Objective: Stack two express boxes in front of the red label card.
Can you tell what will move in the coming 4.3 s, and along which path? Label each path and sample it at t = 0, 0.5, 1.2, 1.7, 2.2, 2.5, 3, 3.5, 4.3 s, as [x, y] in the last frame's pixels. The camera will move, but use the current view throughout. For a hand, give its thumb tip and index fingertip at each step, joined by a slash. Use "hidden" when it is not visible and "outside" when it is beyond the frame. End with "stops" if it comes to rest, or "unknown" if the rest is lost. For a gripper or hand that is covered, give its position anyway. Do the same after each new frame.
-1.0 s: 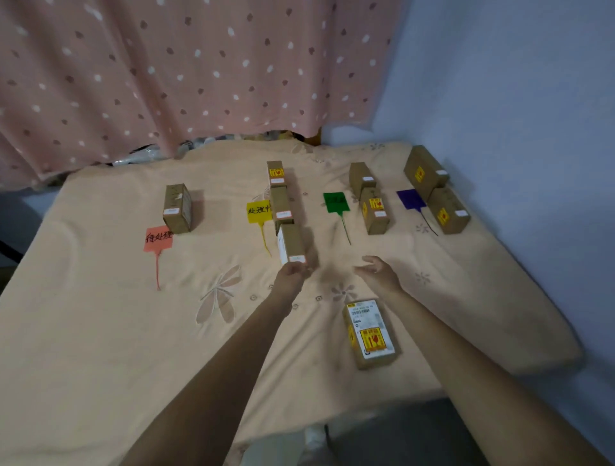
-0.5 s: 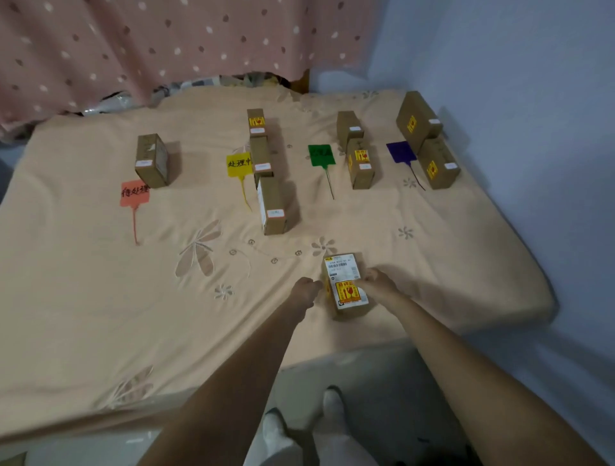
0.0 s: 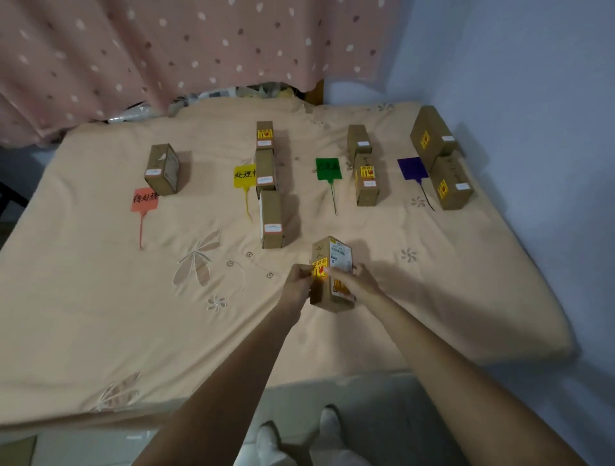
cardboard box with yellow fragile stickers: [332, 274] [290, 240] [274, 227] [275, 230] [201, 236] [145, 222] [140, 210] [150, 204] [151, 203]
left hand: [313, 281]/[313, 275] [288, 234]/[299, 235] [262, 226]/[257, 237] [264, 227]/[257, 236] [189, 232]/[186, 242] [137, 222]/[139, 226] [136, 212]/[142, 214] [147, 208]/[151, 209] [147, 203]/[151, 205]
right hand: [324, 269]/[336, 268] [300, 223]/[295, 233] [281, 231]/[285, 217] [283, 234]/[285, 217] [207, 236]/[218, 222] [151, 224]/[163, 213] [139, 208]/[149, 206] [153, 206]/[155, 199] [153, 203]/[168, 201]

